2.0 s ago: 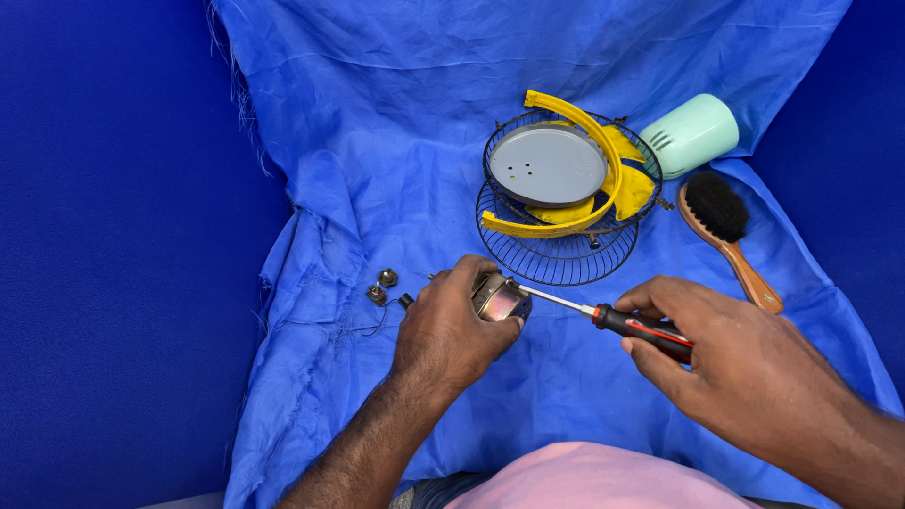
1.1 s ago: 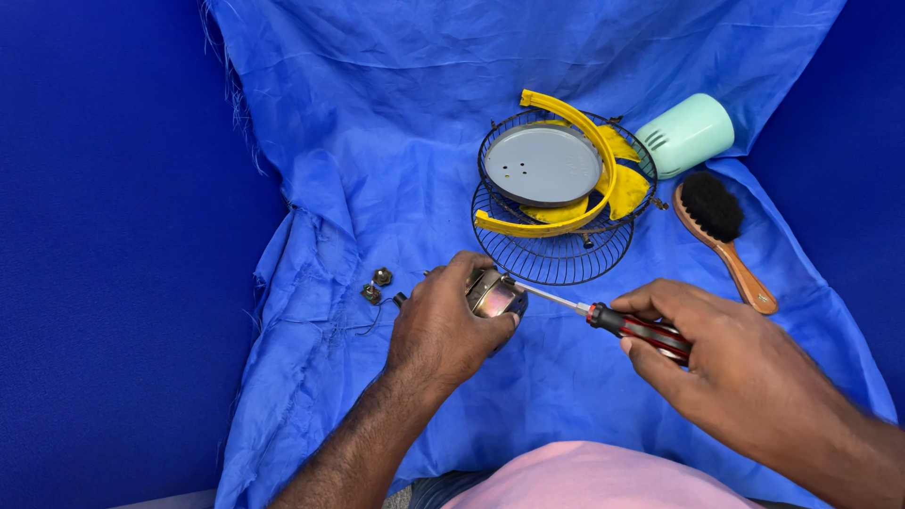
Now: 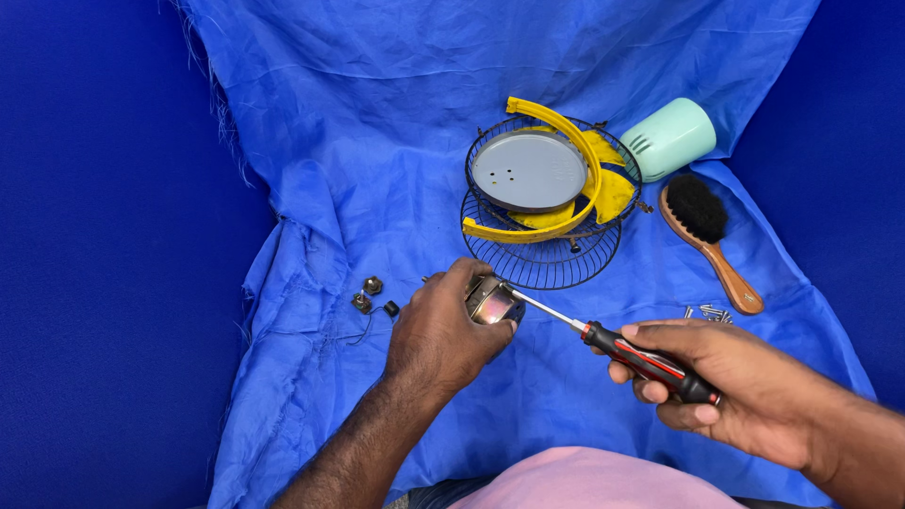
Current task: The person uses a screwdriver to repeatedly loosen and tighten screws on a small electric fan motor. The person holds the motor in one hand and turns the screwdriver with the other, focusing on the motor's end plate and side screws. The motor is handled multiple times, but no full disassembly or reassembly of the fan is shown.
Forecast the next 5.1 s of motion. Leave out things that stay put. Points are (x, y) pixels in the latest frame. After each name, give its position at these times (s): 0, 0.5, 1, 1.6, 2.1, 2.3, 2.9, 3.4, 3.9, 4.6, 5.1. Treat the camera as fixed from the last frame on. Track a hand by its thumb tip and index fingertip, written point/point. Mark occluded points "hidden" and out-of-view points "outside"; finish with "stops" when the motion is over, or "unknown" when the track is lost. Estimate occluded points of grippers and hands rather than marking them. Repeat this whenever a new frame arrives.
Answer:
metal fan motor: (489, 301) (491, 305) (490, 305) (493, 308) (491, 311) (492, 311) (497, 327) (496, 337) (491, 321) (489, 325) (487, 328)
red and black screwdriver: (609, 342) (604, 338) (610, 346) (599, 335) (592, 342) (595, 340) (590, 351) (616, 343) (573, 355) (586, 358) (698, 382)
left hand: (511, 329)/(485, 276) (513, 335)/(488, 281) (514, 335)/(487, 280) (514, 337)/(488, 282) (509, 339)/(486, 286) (513, 340)/(485, 288) (519, 354)/(490, 304) (513, 358)/(478, 317) (516, 350)/(469, 308) (507, 340)/(481, 302) (596, 371)/(567, 329)
right hand: (624, 330)/(614, 366) (608, 363)/(610, 337) (637, 343)/(628, 365) (612, 362)/(607, 335) (599, 362)/(600, 343) (605, 367)/(600, 332) (587, 367)/(587, 347) (598, 367)/(613, 372) (563, 373)/(558, 370) (550, 362)/(549, 347) (655, 391)/(653, 355)

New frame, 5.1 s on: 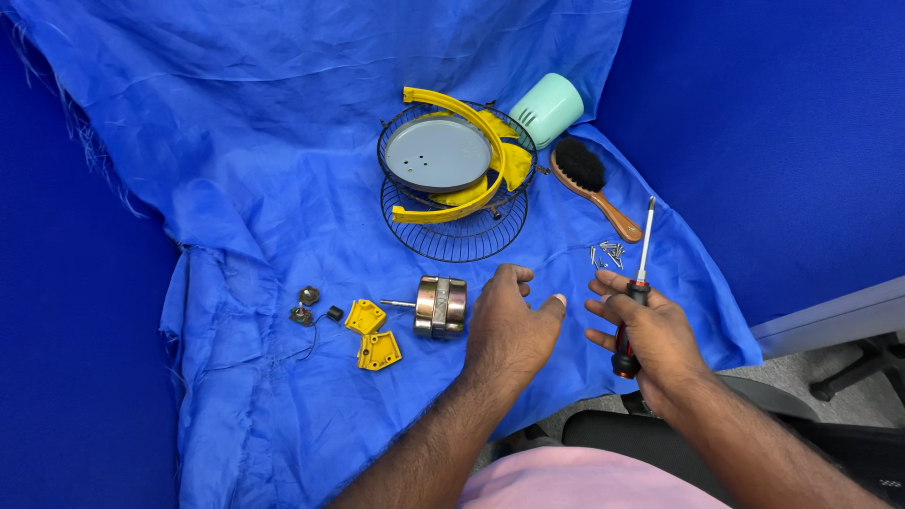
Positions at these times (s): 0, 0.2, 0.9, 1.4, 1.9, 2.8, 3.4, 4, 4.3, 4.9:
metal fan motor: (440, 307) (440, 307) (440, 307) (440, 307) (440, 307) (440, 307) (440, 307) (450, 298) (452, 300) (461, 302)
red and black screwdriver: (638, 290) (669, 272) (656, 237) (624, 235) (626, 237) (613, 234) (544, 246) (493, 280) (492, 283) (510, 269)
small silver screw: hidden hidden hidden (599, 244) (600, 245) (584, 249) (519, 266) (466, 291) (466, 292) (485, 274)
left hand: (560, 303)/(524, 276) (603, 284)/(565, 262) (613, 248)/(593, 244) (601, 240)/(599, 254) (589, 243)/(591, 259) (576, 233)/(573, 242) (515, 260)/(515, 263) (421, 309)/(402, 303) (432, 316)/(421, 300) (447, 308)/(442, 283)
right hand: (608, 307)/(597, 281) (643, 281)/(634, 264) (634, 250)/(627, 244) (611, 247)/(604, 239) (611, 252)/(606, 246) (594, 252)/(594, 254) (530, 267)/(528, 272) (473, 298)/(476, 298) (474, 297)/(473, 300) (491, 284)/(487, 286)

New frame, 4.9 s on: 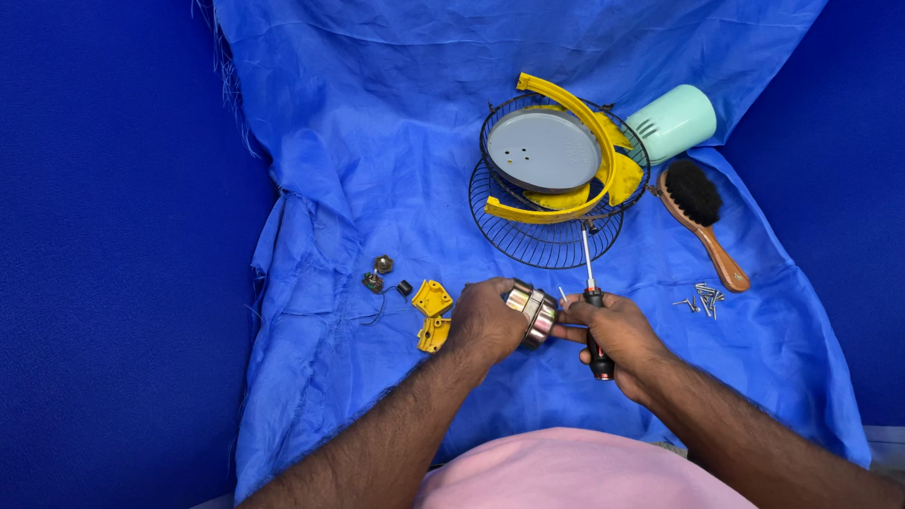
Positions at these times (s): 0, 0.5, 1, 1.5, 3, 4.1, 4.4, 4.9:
red and black screwdriver: (594, 298) (602, 306) (603, 297) (587, 287) (572, 286) (768, 317) (761, 305) (736, 299)
left hand: (516, 322)/(516, 292) (512, 309)/(509, 289) (528, 296)/(519, 282) (526, 299)/(516, 279) (528, 307)/(519, 284) (672, 299)/(659, 290) (676, 310)/(660, 302) (678, 311)/(658, 306)
right hand: (569, 309)/(563, 309) (580, 320)/(578, 324) (579, 310)/(577, 315) (564, 294)/(565, 304) (557, 301)/(551, 295) (725, 312)/(729, 311) (726, 307)/(731, 297) (711, 306)/(711, 297)

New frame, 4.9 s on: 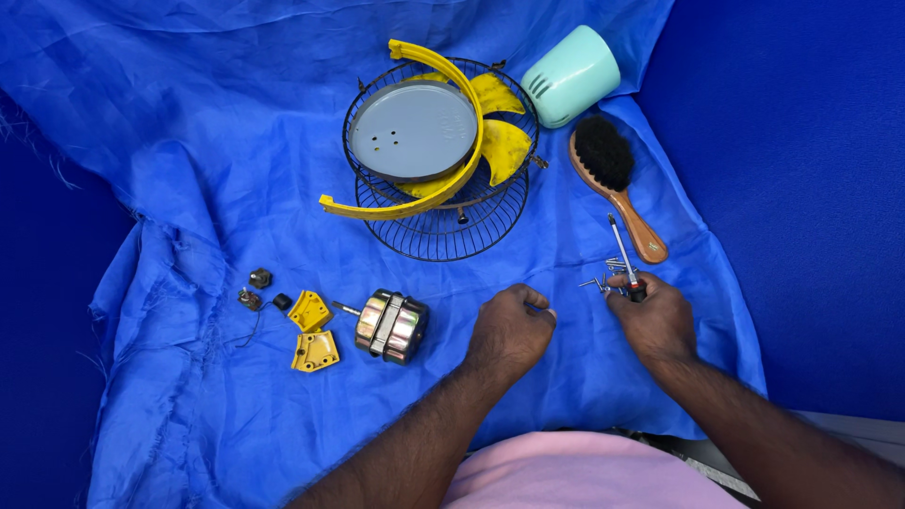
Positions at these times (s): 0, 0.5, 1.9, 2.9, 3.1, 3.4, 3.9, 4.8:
metal fan motor: (392, 327) (392, 327) (409, 337) (408, 321) (409, 321) (408, 327) stops
red and black screwdriver: (636, 288) (619, 283) (465, 343) (492, 347) (490, 345) (488, 346) (485, 344) (486, 334)
left hand: (553, 314)/(541, 306) (547, 299)/(539, 294) (353, 305)/(364, 317) (377, 293)/(383, 294) (384, 292)/(389, 298) (379, 290)/(378, 294) (383, 292)/(376, 299) (377, 298)/(379, 296)
right hand: (610, 297)/(614, 286) (582, 286)/(585, 281) (448, 367)/(461, 336) (490, 367)/(490, 341) (489, 367)/(491, 343) (486, 367)/(487, 341) (480, 364)/(483, 340) (485, 354)/(480, 328)

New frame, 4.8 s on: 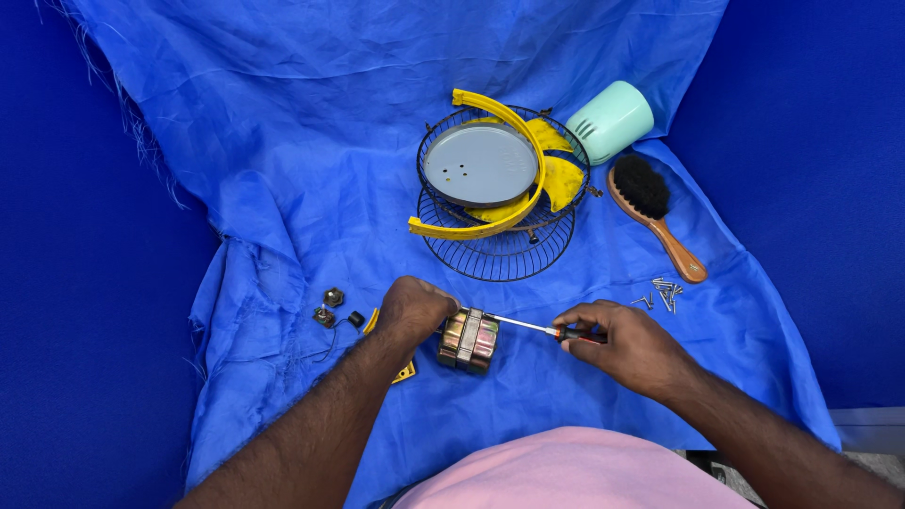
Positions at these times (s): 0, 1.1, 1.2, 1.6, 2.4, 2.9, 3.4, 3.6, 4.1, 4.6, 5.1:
metal fan motor: (468, 341) (468, 339) (467, 339) (468, 337) (472, 327) (466, 331) (476, 318) (471, 301) (462, 293) (452, 276) (450, 278)
red and black screwdriver: (560, 332) (561, 336) (560, 335) (560, 338) (557, 333) (551, 336) (595, 324) (612, 312) (618, 317) (604, 292) (609, 287)
left hand: (456, 307)/(455, 307) (453, 305)/(457, 312) (453, 306)/(459, 312) (452, 309)/(459, 310) (504, 363)/(450, 298) (493, 360)/(447, 295) (500, 353)/(448, 272) (496, 339)/(445, 244) (477, 328)/(442, 236) (469, 317)/(428, 220) (465, 315)/(427, 219)
right hand: (562, 349)/(553, 328) (562, 353)/(568, 345) (566, 345)/(571, 353) (560, 344)/(569, 356) (557, 357)/(567, 339) (560, 361)/(566, 339) (615, 360)/(611, 336) (641, 351)/(642, 320) (637, 371)/(650, 321) (628, 346)/(638, 305) (641, 329)/(642, 296)

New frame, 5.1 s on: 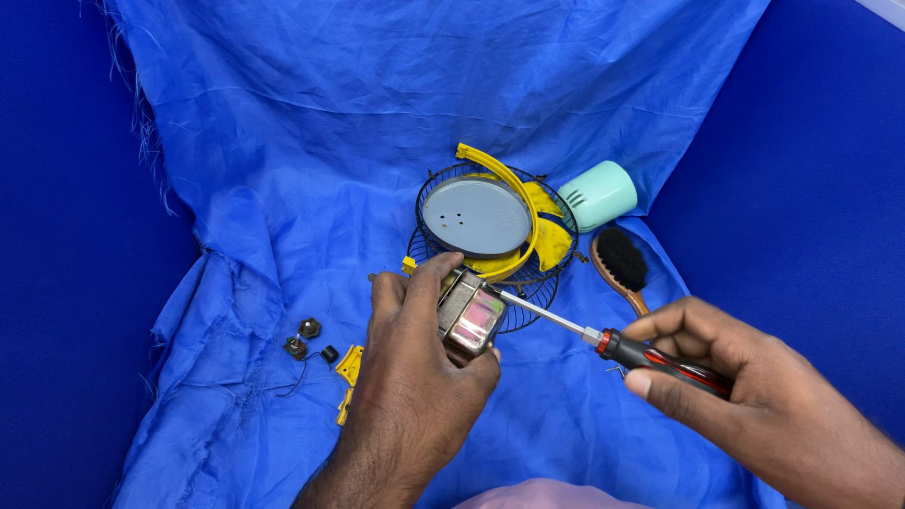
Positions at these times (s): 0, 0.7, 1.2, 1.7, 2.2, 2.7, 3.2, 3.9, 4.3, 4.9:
left hand: (479, 355)/(451, 250) (479, 358)/(449, 252) (479, 359)/(446, 256) (482, 360)/(448, 258) (479, 363)/(448, 262) (479, 366)/(446, 264) (482, 370)/(446, 267) (478, 374)/(448, 273) (479, 367)/(449, 265) (480, 366)/(449, 263)
right hand: (643, 391)/(641, 358) (642, 391)/(655, 352) (641, 391)/(649, 355) (638, 388)/(648, 357) (637, 389)/(653, 356) (636, 393)/(653, 358) (629, 397)/(643, 348) (632, 398)/(642, 361) (642, 376)/(647, 380) (632, 376)/(622, 365)

